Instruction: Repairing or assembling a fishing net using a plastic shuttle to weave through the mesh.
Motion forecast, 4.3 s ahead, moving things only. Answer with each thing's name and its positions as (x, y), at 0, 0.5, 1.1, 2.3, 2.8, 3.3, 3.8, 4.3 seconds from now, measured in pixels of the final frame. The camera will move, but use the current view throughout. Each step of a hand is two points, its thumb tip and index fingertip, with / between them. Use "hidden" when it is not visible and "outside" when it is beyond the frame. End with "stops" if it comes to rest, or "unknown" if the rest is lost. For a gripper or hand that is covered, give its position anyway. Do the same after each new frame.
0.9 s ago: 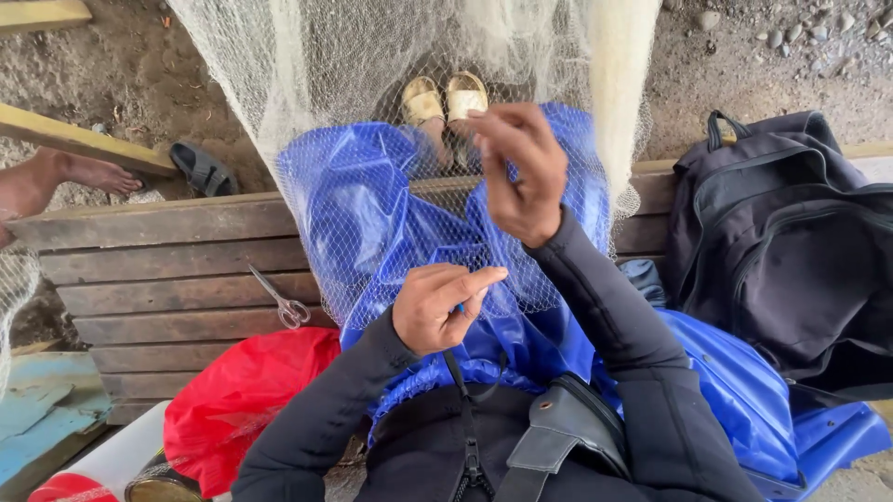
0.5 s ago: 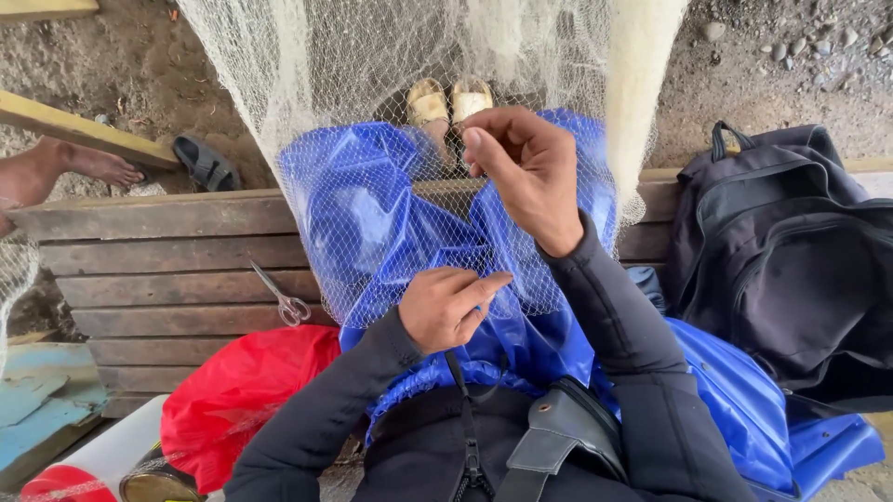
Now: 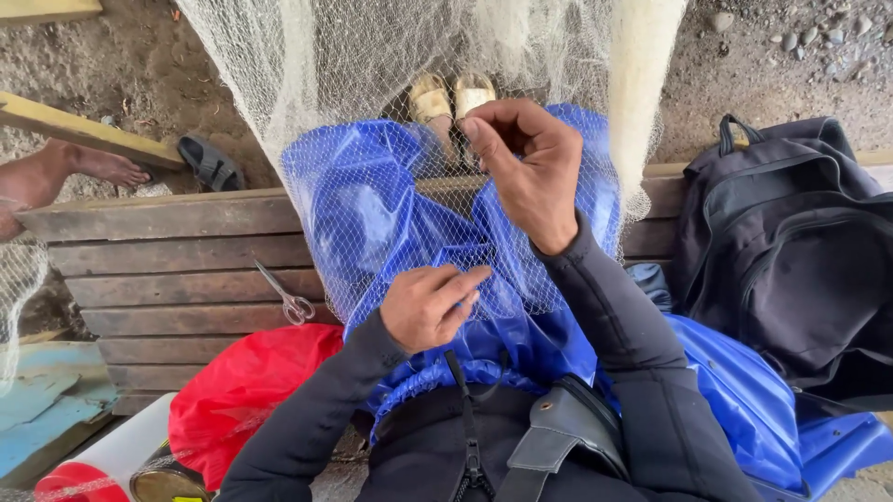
blue plastic netting shuttle: hidden (419, 139) (457, 87) (397, 88) (477, 141) (460, 196) (445, 245) (433, 288)
white mesh fishing net: (440, 125) (446, 123) (461, 121) (460, 137) (445, 130) (430, 131) (440, 124) (441, 125)
left hand: (474, 294)/(494, 271) (401, 129)/(412, 135) (451, 90)/(452, 83) (510, 127)/(518, 128) (564, 184)/(564, 183) (397, 328)/(415, 323) (455, 247)/(460, 193) (465, 281)/(474, 240)
right hand: (465, 120)/(466, 121) (497, 113)/(493, 110) (508, 107)/(504, 95) (511, 113)/(509, 109) (502, 98)/(506, 97) (526, 74)/(515, 52) (463, 173)/(454, 136) (446, 140)/(476, 87)

